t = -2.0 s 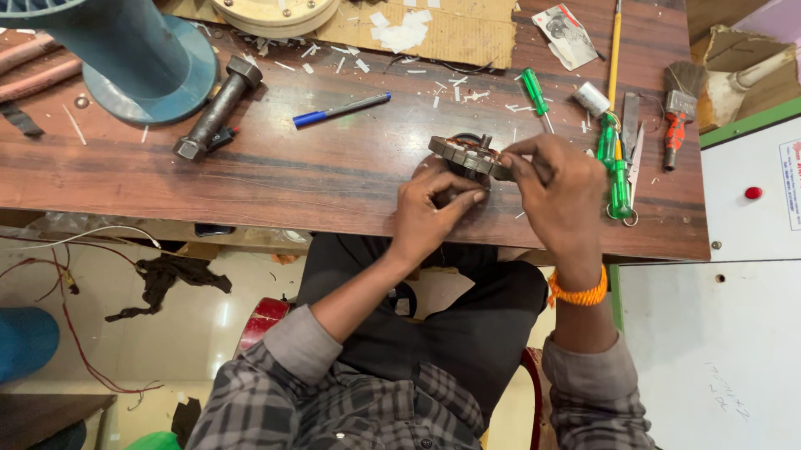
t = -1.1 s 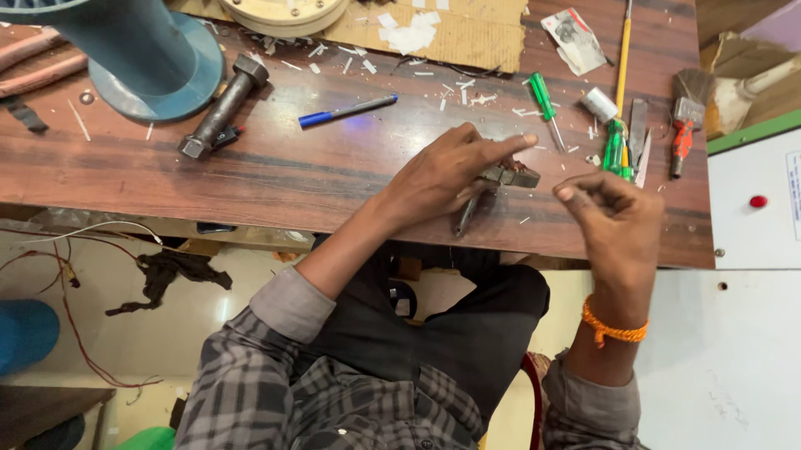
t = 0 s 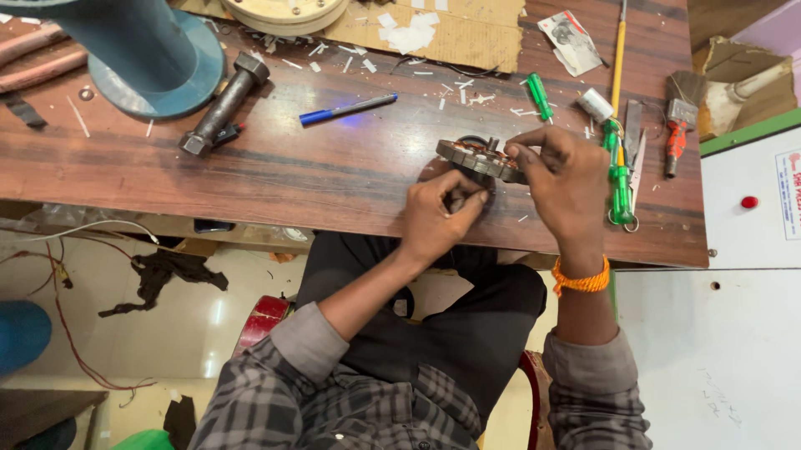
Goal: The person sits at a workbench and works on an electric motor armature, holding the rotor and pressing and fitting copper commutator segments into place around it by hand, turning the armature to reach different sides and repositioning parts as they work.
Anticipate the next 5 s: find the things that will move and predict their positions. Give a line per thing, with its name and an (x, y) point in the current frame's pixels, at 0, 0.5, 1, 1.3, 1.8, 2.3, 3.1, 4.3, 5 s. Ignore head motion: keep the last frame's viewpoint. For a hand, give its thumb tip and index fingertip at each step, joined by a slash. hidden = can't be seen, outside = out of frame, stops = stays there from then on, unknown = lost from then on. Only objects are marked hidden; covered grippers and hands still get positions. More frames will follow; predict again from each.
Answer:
round metal motor armature with copper windings: (482, 161) (488, 160) (498, 167) (497, 166) (494, 166) (482, 163) (497, 169) (484, 163) (497, 168)
left hand: (482, 193)/(475, 194) (491, 190)/(483, 192) (506, 184)/(545, 147) (501, 189)/(531, 126) (482, 209)/(489, 189) (483, 196)/(472, 195) (490, 181)/(532, 135) (483, 188)/(482, 187) (490, 189)/(533, 135)
right hand: (514, 149)/(520, 143) (514, 138)/(519, 137) (572, 150)/(574, 151) (549, 215)/(548, 212) (487, 238)/(487, 231) (522, 158)/(529, 153) (561, 190)/(560, 183) (516, 144)/(522, 141) (559, 201)/(560, 197)

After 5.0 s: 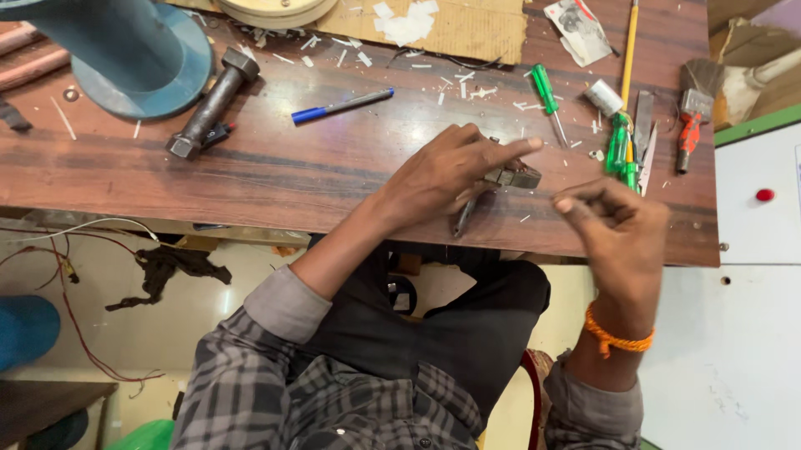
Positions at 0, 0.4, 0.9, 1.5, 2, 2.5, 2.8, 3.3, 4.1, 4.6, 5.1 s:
round metal motor armature with copper windings: (497, 171) (496, 171) (486, 164) (485, 164) (495, 170) (487, 165) (480, 165) (484, 166) (490, 170) (483, 160) (481, 159)
left hand: (490, 191)/(534, 138) (481, 217)/(515, 197) (485, 204)/(477, 196) (502, 201)/(500, 186) (495, 193)/(525, 142) (475, 202)/(482, 192) (483, 201)/(470, 202) (495, 211)/(507, 192) (483, 178)/(531, 149) (463, 204)/(474, 191) (478, 184)/(470, 185)
right hand: (563, 205)/(564, 200) (488, 227)/(491, 222) (532, 197)/(545, 199) (547, 152)/(549, 148) (513, 227)/(515, 220) (512, 248)/(517, 239) (521, 179)/(532, 179) (532, 154)/(536, 151) (484, 221)/(482, 213) (486, 231)/(491, 218) (517, 146)/(522, 141)

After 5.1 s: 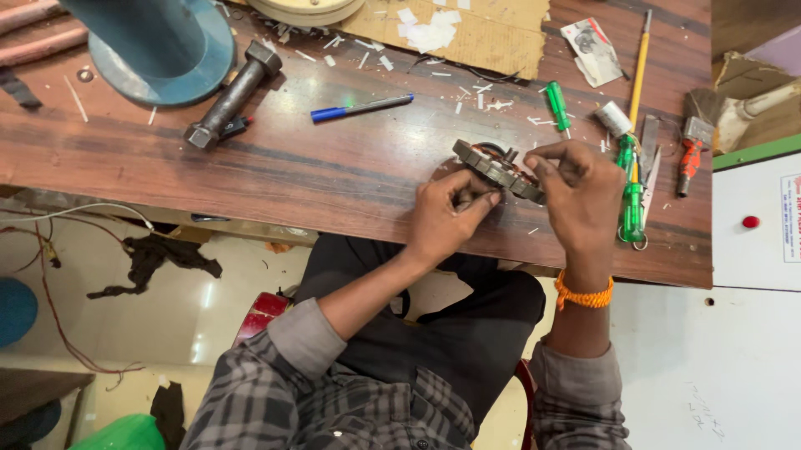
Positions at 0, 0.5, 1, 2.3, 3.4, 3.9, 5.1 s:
round metal motor armature with copper windings: (498, 171) (511, 183) (510, 183) (513, 180) (496, 173) stops
left hand: (494, 196)/(486, 197) (506, 196)/(557, 175) (494, 222)/(529, 213) (513, 205)/(566, 182) (492, 206)/(484, 205) (508, 214)/(523, 192) (485, 216)/(495, 205)
right hand: (534, 161)/(540, 157) (577, 200)/(577, 196) (493, 222)/(497, 218) (581, 198)/(581, 197) (530, 175)/(537, 172) (557, 179)/(561, 177) (509, 247)/(513, 245)

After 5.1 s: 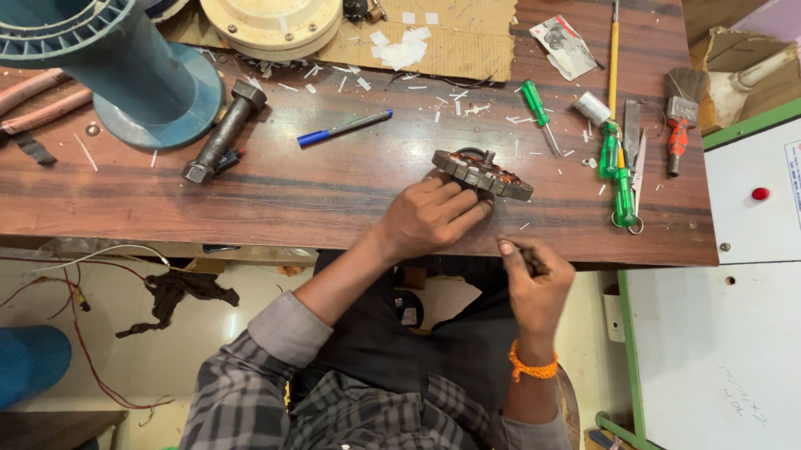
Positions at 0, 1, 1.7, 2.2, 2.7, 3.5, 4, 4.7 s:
left hand: (474, 215)/(481, 203) (478, 191)/(477, 194) (488, 206)/(523, 161) (484, 200)/(509, 175) (481, 219)/(474, 209) (494, 212)/(509, 192) (479, 208)/(511, 186) (477, 210)/(469, 205)
right hand: (503, 243)/(506, 241) (519, 156)/(524, 151) (523, 217)/(524, 213) (498, 223)/(498, 212) (512, 247)/(516, 239) (534, 183)/(535, 178) (485, 224)/(489, 219) (506, 217)/(515, 212)

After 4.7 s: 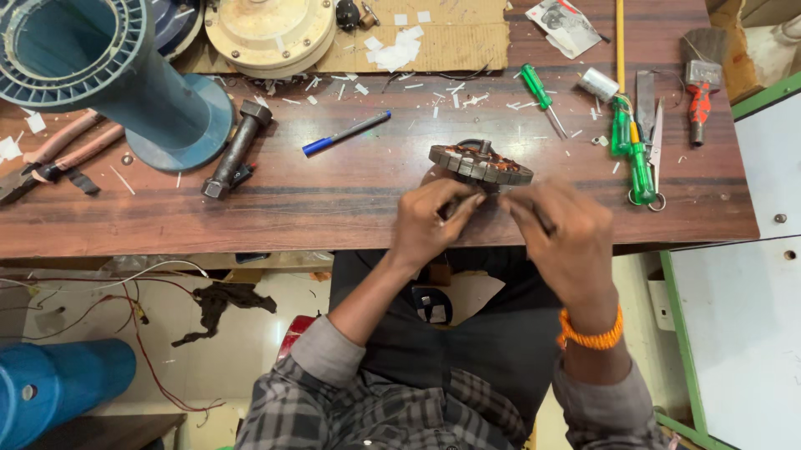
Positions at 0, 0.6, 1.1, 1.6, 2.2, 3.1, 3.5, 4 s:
left hand: (480, 199)/(472, 194) (477, 186)/(471, 189) (488, 190)/(509, 146) (468, 207)/(488, 190) (467, 187)/(458, 198) (482, 184)/(500, 126) (470, 205)/(484, 188) (479, 190)/(471, 191)
right hand: (505, 202)/(514, 196) (526, 144)/(530, 141) (526, 210)/(527, 201) (496, 225)/(499, 216) (516, 137)/(524, 132) (494, 210)/(498, 201) (500, 231)/(503, 223) (509, 146)/(514, 140)

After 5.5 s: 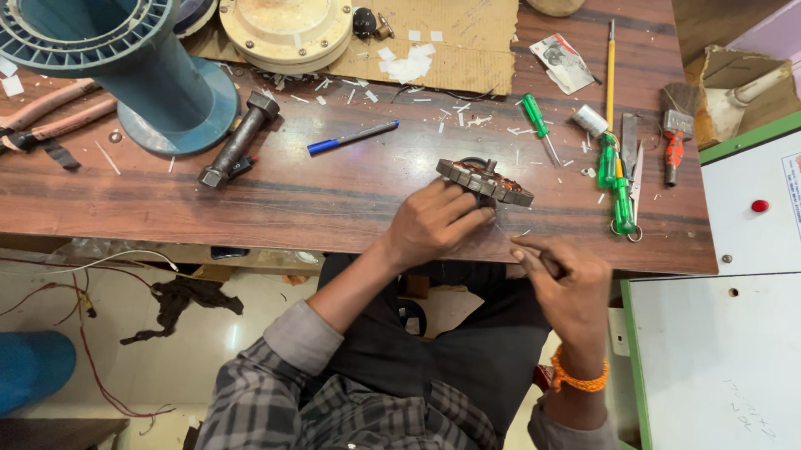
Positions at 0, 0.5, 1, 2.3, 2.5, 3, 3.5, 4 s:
left hand: (478, 227)/(484, 213) (482, 205)/(475, 208) (500, 211)/(530, 181) (484, 208)/(479, 206) (488, 201)/(481, 203) (493, 201)/(538, 168) (478, 221)/(510, 210) (479, 221)/(476, 212)
right hand: (520, 249)/(524, 235) (512, 169)/(517, 165) (561, 198)/(562, 199) (513, 180)/(519, 175) (523, 166)/(528, 163) (556, 205)/(556, 203) (487, 227)/(493, 222) (530, 232)/(537, 227)

